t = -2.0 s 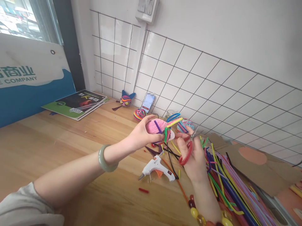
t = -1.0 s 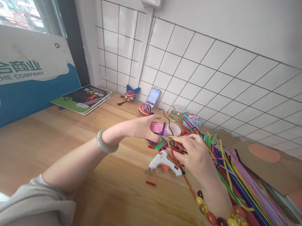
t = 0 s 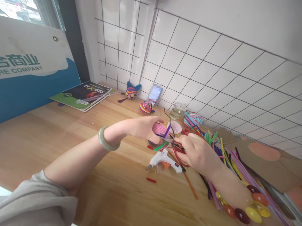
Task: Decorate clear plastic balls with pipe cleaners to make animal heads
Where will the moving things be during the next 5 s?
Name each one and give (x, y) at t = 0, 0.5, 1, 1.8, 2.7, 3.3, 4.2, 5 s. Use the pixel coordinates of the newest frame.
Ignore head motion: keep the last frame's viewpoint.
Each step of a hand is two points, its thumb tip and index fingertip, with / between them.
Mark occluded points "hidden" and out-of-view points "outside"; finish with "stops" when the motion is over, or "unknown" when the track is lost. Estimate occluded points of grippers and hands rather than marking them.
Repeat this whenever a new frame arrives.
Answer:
pink pipe-cleaner animal head ball: (160, 132) (159, 129) (160, 124) (161, 115) (156, 111) (162, 111) (164, 116) (164, 118)
red-handled scissors: (176, 146) (191, 138) hidden hidden hidden hidden hidden hidden
left hand: (160, 142)/(166, 126) (159, 136)/(161, 118) unknown
right hand: (174, 147)/(175, 144) (183, 143)/(187, 137) unknown

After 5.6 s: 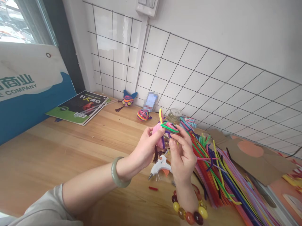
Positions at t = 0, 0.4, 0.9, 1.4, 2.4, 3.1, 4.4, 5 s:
pink pipe-cleaner animal head ball: (163, 135) (164, 135) (165, 135) (166, 139) (169, 142) (162, 132) (151, 119) (161, 131)
white hot glue gun: (161, 164) (161, 164) (161, 164) (161, 164) (161, 164) (161, 164) (200, 141) (203, 141)
left hand: (165, 127)/(160, 130) (162, 125)/(169, 128) (160, 126)/(171, 128) (165, 129)/(171, 131) (173, 132)/(175, 140) (164, 124)/(168, 126) (151, 112)/(156, 115) (164, 125)/(162, 125)
right hand: (171, 141)/(170, 137) (182, 139)/(178, 133) (173, 142)/(177, 132) (172, 140)/(174, 130) (177, 145)/(173, 137) (189, 149)/(187, 140) (201, 143)/(190, 145) (193, 140)/(199, 134)

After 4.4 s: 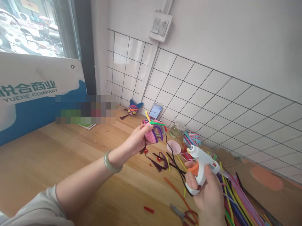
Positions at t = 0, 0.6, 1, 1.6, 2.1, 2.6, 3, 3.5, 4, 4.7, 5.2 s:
pink pipe-cleaner animal head ball: (154, 131) (162, 144) (170, 154) (171, 156) (170, 154) (163, 144) (159, 137) stops
white hot glue gun: (202, 160) (207, 160) (203, 159) (203, 159) (201, 158) (201, 170) (196, 170) stops
left hand: (154, 124)/(159, 127) (166, 138)/(165, 138) (177, 159)/(168, 145) (183, 170)/(179, 150) (181, 165)/(174, 146) unknown
right hand: (204, 163)/(193, 163) (196, 158)/(202, 152) (181, 158)/(206, 152) (182, 158)/(208, 154) (183, 159)/(201, 152) (194, 175)/(188, 175) (189, 176)/(187, 183) (186, 177)/(182, 176) (185, 176)/(183, 165) (186, 175)/(184, 166) (186, 176)/(184, 170)

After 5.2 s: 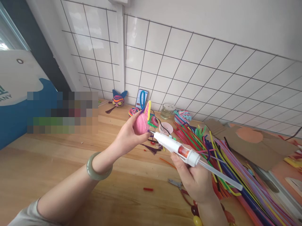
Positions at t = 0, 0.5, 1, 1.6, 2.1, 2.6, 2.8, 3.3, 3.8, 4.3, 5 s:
pink pipe-cleaner animal head ball: (142, 124) (142, 124) (142, 123) (142, 124) (142, 123) (142, 124) (142, 123) (142, 123) (137, 119) (134, 117) (153, 135)
white hot glue gun: (176, 148) (176, 148) (176, 148) (176, 148) (176, 148) (177, 148) (177, 147) (180, 148) (197, 140) (143, 164) (144, 166)
left hand: (151, 134)/(144, 112) (151, 134)/(145, 112) (151, 133)/(145, 112) (152, 133)/(145, 112) (151, 134)/(145, 112) (152, 133)/(145, 112) (152, 134)/(145, 112) (152, 133)/(144, 112) (148, 126)/(140, 109) (145, 124)/(138, 107) (164, 147)/(157, 123)
right hand: (172, 155)/(171, 149) (172, 155)/(172, 151) (172, 154)/(172, 150) (173, 154)/(171, 149) (173, 154)/(171, 148) (173, 154)/(171, 149) (173, 154)/(171, 148) (175, 154)/(171, 151) (203, 143)/(188, 149) (141, 166)/(146, 168) (166, 148)/(164, 147)

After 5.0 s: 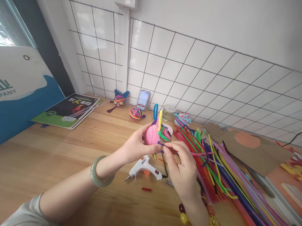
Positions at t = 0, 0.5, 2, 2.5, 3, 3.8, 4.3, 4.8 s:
pink pipe-cleaner animal head ball: (155, 136) (157, 136) (157, 137) (156, 137) (156, 137) (157, 142) stops
left hand: (165, 147)/(159, 124) (166, 149)/(165, 128) (165, 149)/(160, 127) (164, 147)/(159, 128) (164, 146)/(160, 129) (162, 141)/(164, 138) stops
right hand: (167, 149)/(165, 147) (169, 149)/(168, 151) (170, 151)/(169, 152) (169, 150)/(168, 152) (168, 149)/(166, 152) (168, 146)/(167, 146) stops

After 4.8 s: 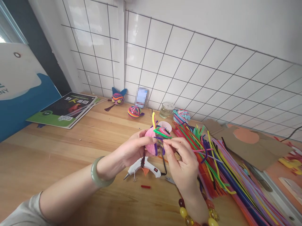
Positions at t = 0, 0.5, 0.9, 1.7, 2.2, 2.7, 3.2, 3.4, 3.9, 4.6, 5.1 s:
pink pipe-cleaner animal head ball: (156, 141) (157, 139) (156, 136) (146, 123) (152, 127) (156, 132) (156, 132) (156, 133) (156, 133) (153, 133) (153, 128)
left hand: (160, 139)/(162, 136) (161, 139)/(163, 135) (163, 144)/(160, 131) (142, 118)/(150, 116) (144, 122)/(155, 121) (156, 137)/(157, 126) (158, 137)/(156, 127) (158, 138)/(155, 128) (159, 139)/(155, 128) (160, 141)/(153, 127) (147, 124)/(158, 122)
right hand: (167, 145)/(163, 144) (168, 146)/(163, 143) (167, 147)/(163, 142) (160, 163)/(159, 175) (161, 152)/(156, 143) (160, 151)/(158, 135) (161, 149)/(159, 139) (158, 149)/(159, 139) (156, 149)/(160, 139) (156, 149)/(156, 139) (159, 149)/(173, 131)

